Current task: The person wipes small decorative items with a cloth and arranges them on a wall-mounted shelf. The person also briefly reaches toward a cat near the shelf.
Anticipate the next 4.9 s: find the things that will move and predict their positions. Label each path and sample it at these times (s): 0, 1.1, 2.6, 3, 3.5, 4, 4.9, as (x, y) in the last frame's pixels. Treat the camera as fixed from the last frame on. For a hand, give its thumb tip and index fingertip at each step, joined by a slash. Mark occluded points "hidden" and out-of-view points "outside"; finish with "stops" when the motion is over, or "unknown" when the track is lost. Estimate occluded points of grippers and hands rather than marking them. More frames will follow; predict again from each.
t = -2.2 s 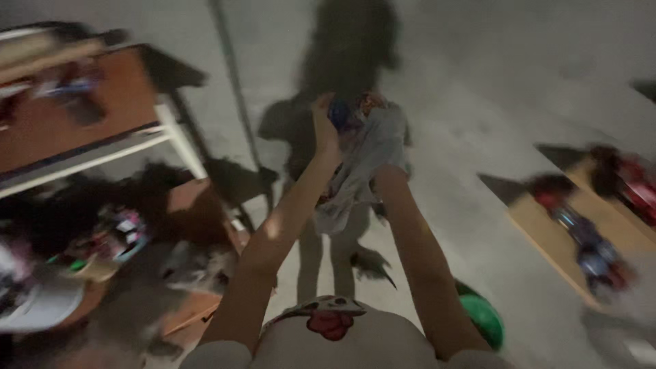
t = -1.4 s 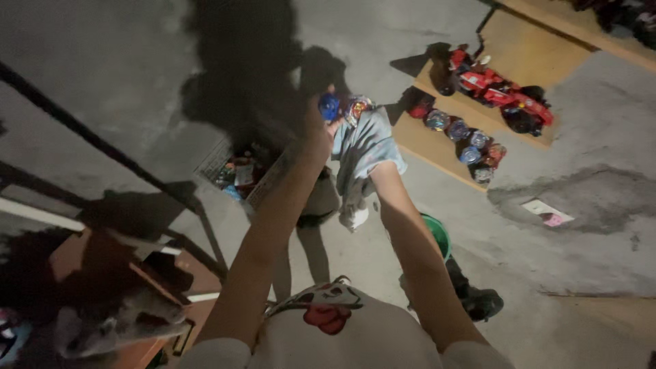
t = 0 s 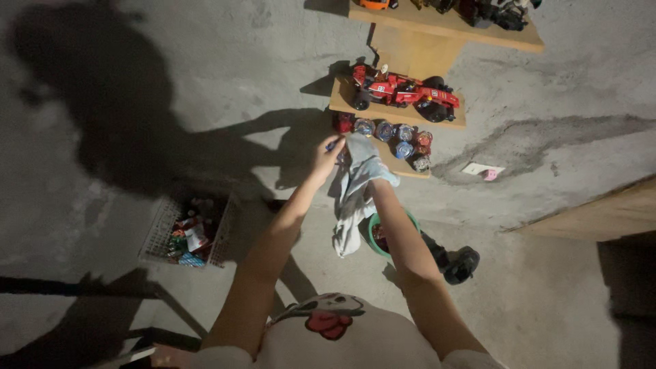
light blue cloth: (358, 184) (371, 181) (380, 183) (382, 186) (378, 183) (380, 190) (395, 213)
blue spinning top: (332, 148) (356, 149) (353, 158) (351, 164) stops
left hand: (342, 142)/(343, 139) (355, 133)/(361, 132) (359, 141)/(363, 143) (361, 150)/(361, 149) (361, 146)/(361, 142) (367, 148)/(366, 147) (365, 148)/(361, 144)
right hand: (344, 152)/(345, 146) (358, 142)/(362, 141) (367, 146)/(362, 135) (363, 142)/(357, 139) (368, 150)/(371, 147) (370, 173)/(373, 153) (399, 173)/(396, 175)

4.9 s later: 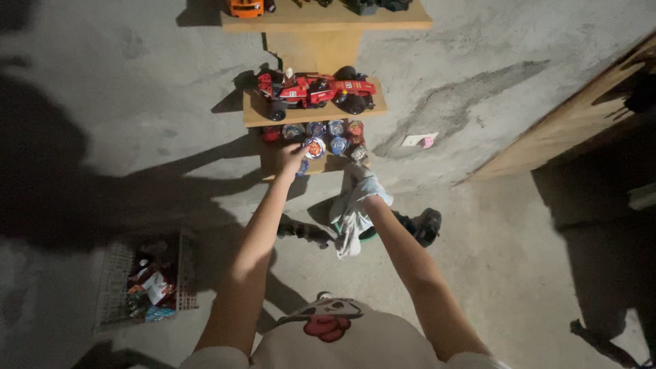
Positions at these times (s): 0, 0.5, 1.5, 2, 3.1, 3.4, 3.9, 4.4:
light blue cloth: (357, 203) (353, 201) (344, 195) (334, 195) (338, 200) (340, 201) (357, 195) (357, 198)
blue spinning top: (302, 167) (304, 169) (310, 157) hidden (317, 167) (321, 166) (334, 156) (333, 154)
left hand: (310, 147)/(304, 144) (311, 149)/(306, 145) (308, 140)/(304, 136) (316, 165)/(319, 154) (313, 171)/(314, 167) (316, 167)/(315, 163) (329, 157)/(326, 152) (329, 155)/(326, 150)
right hand: (349, 163)/(347, 166) (349, 167)/(346, 167) (338, 157)/(333, 165) (320, 171)/(320, 165) (324, 171)/(320, 169) (330, 173)/(325, 172) (338, 180)/(343, 174) (346, 169)/(349, 168)

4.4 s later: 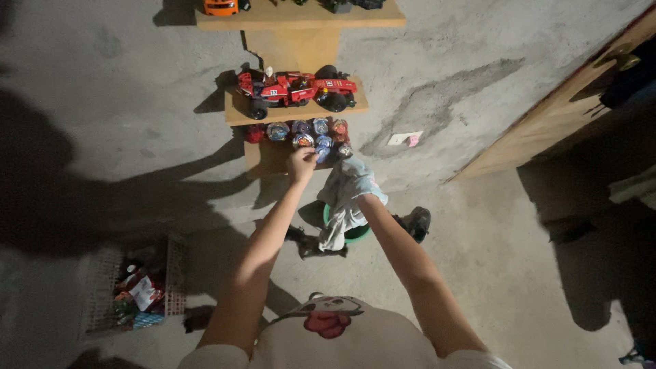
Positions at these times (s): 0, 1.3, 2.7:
light blue cloth: (346, 197) (341, 181) (300, 178)
left hand: (318, 155)/(314, 150) (321, 191)/(317, 187) (291, 183)/(278, 167)
right hand: (335, 168)/(338, 167) (323, 158)/(327, 148) (313, 161)/(308, 154)

